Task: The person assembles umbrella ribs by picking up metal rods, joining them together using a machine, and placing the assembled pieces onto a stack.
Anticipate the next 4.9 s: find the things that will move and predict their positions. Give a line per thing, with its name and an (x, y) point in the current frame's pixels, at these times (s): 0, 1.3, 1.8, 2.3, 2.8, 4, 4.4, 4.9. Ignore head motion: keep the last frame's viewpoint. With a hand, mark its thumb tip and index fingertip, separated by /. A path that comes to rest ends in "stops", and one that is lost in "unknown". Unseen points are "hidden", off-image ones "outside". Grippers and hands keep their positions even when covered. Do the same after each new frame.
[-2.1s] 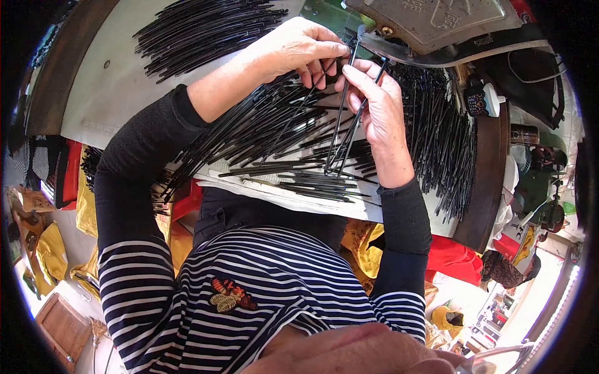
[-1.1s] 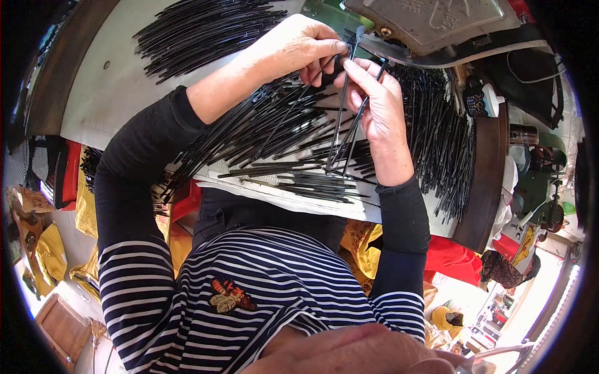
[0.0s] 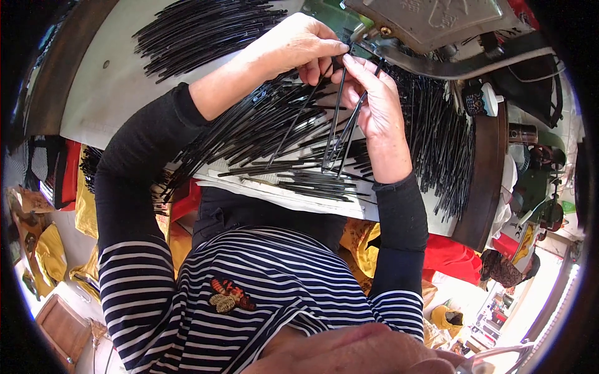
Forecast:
short black metal strut: hidden (328, 106) (327, 86) (311, 70) (314, 66) (314, 51) (324, 58) (324, 77)
small black wire link: hidden hidden (367, 99) (354, 79) (353, 77) (355, 70) (376, 78) hidden
left hand: (346, 49)/(336, 63) (322, 101)/(314, 95) (336, 86)/(327, 78) (336, 65)/(331, 61) (340, 60)/(333, 62) (342, 48)/(335, 52) (349, 55)/(343, 59) (353, 71)/(345, 76)
right hand: (352, 57)/(343, 62) (397, 110)/(397, 95) (374, 101)/(376, 96) (355, 85)/(358, 80) (353, 77)/(350, 80) (354, 78)/(350, 70) (386, 86)/(382, 78) (394, 76)/(390, 66)

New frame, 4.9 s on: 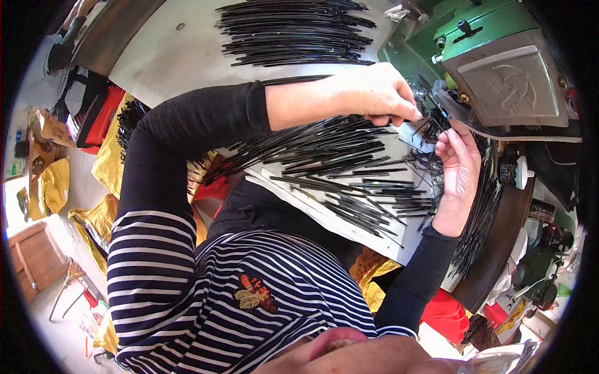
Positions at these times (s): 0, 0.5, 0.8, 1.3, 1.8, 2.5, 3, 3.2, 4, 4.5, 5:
short black metal strut: (393, 116) (403, 134) (428, 143) (432, 169) (405, 173) (406, 172) (409, 167) (401, 166) (424, 126) (431, 99) (428, 100)
long black metal rib: hidden hidden hidden (298, 86) (354, 102) (357, 102) (354, 94) (352, 94) (376, 110) (409, 83) (408, 84)
left hand: (421, 120)/(411, 121) (419, 136)/(408, 141) (365, 59)/(355, 52) (341, 65)/(339, 59) (404, 93)/(398, 97) (410, 94)/(400, 102) (412, 91)/(399, 99) (411, 90)/(402, 98) (405, 120)/(389, 122) (411, 80)/(399, 87) (410, 82)/(398, 86)
right hand: (450, 132)/(448, 122) (445, 128)/(435, 121) (460, 126)/(452, 118) (450, 127)/(439, 116) (411, 129)/(401, 119) (410, 126)/(399, 117) (410, 126)/(397, 117) (408, 126)/(393, 118) (432, 125)/(422, 119) (456, 120)/(444, 110) (452, 118)/(441, 111)

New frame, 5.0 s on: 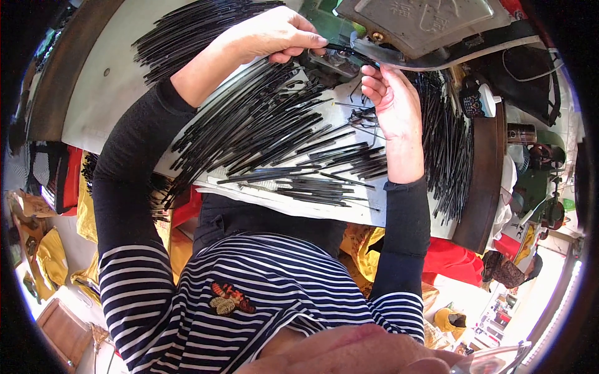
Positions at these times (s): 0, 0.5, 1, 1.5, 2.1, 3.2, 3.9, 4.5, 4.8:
short black metal strut: (356, 56) (351, 75) (351, 128) (333, 134) (336, 126) (351, 127) (351, 123) stops
long black metal rib: (329, 47) (336, 68) (343, 111) (334, 120) (338, 114) (344, 118) (334, 111) stops
thin black wire rod: hidden hidden hidden (282, 83) (290, 90) hidden (293, 114) (291, 106) (288, 113)
left hand: (328, 44)/(320, 53) (324, 61)/(315, 72) (299, 75)/(289, 70) (325, 58)/(323, 56) (340, 55)/(340, 52) (346, 50)/(334, 57) (345, 55)/(333, 71) (346, 55)/(334, 65) (348, 53)/(335, 65)
right hand: (387, 66)/(374, 63) (375, 72)/(377, 64) (341, 105)/(334, 95) (331, 108)/(323, 100) (339, 93)/(326, 87) (346, 83)/(343, 85) (348, 71)/(340, 72) stops

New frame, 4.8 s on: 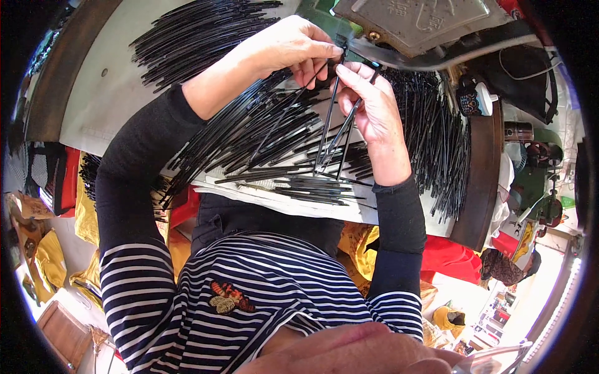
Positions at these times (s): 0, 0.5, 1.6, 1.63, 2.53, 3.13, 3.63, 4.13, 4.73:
short black metal strut: (344, 122) (341, 120) (388, 133) (395, 136) hidden hidden hidden hidden hidden
long black metal rib: (329, 110) (325, 108) (386, 125) (394, 128) hidden hidden hidden hidden hidden
short black metal strut: hidden hidden hidden hidden (325, 128) (328, 111) (323, 123) (328, 121) (327, 107)
small black wire link: hidden hidden hidden hidden (370, 118) (363, 98) (354, 94) (361, 89) (356, 89)
left hand: (345, 53)/(332, 64) (343, 54)/(325, 70) (341, 64)/(329, 76) (340, 66)/(328, 78) (330, 123)/(324, 116) (334, 109)/(326, 107) (334, 106)/(331, 104) (330, 119)/(318, 110) (329, 107)/(321, 100)
right hand: (344, 69)/(338, 70) (340, 69)/(334, 72) (381, 101)/(363, 102) (390, 103)/(370, 104) (376, 122)/(377, 121) (367, 98)/(361, 93) (362, 92)/(356, 91) stops

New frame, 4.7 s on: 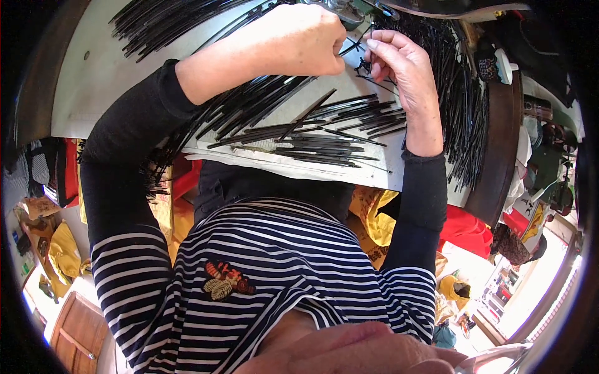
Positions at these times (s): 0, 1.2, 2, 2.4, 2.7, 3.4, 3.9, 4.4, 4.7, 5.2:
short black metal strut: (332, 58) (313, 49) (301, 28) (305, 9) (302, 4) (341, 45) (371, 54) (362, 85) (360, 84) (362, 77)
small black wire link: (365, 39) (352, 45) (355, 35) (356, 14) (355, 13) hidden hidden (350, 14) stops
long black metal rib: hidden hidden hidden hidden hidden hidden hidden (253, 31) (265, 29) (268, 28)
left hand: (335, 57)/(325, 51) (321, 34)/(314, 33) (333, 11)/(322, 22) outside/(326, 8) outside/(325, 5) (355, 34)/(342, 46) outside (304, 6)/outside (320, 10)/outside (324, 5)/outside
right hand: (374, 42)/(366, 40) (355, 54)/(347, 50) (362, 40)/(345, 37) (366, 25)/(348, 22) (365, 23)/(348, 21) (398, 21)/(386, 17) (403, 22)/(388, 18) (342, 36)/(328, 31) (340, 34)/(326, 29) (343, 28)/(329, 23)

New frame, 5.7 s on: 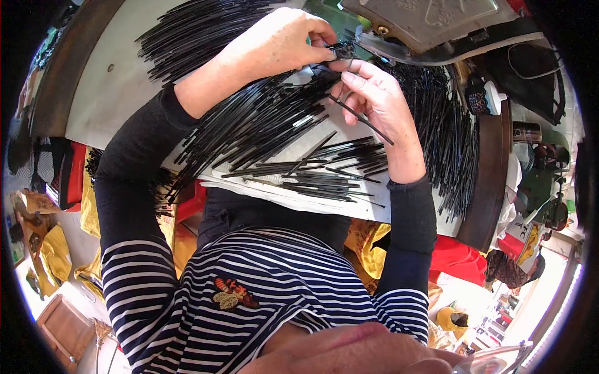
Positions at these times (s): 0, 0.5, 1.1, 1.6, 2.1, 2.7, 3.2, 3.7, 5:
short black metal strut: (362, 120) (359, 119) (348, 69) (359, 51) (362, 51) (350, 68) (351, 123) (340, 130) (335, 118)
long black metal rib: (281, 67) (269, 73) (299, 78) (331, 44) (334, 41) (336, 62) (345, 106) (340, 117) (338, 107)
left hand: (330, 53)/(330, 38) (338, 55)/(331, 60) (333, 74)/(319, 80) (333, 42)/(316, 52) (329, 37)/(317, 45) (329, 56)/(315, 68) (297, 57)/(291, 53) (301, 52)/(293, 47) (342, 48)/(350, 42)
right hand: (349, 75)/(333, 71) (347, 75)/(331, 71) (355, 76)/(345, 72) (391, 63)/(376, 59) (395, 61)/(380, 56) (363, 74)/(365, 66) (342, 103)/(334, 90) (337, 108)/(328, 94) (342, 88)/(331, 75)

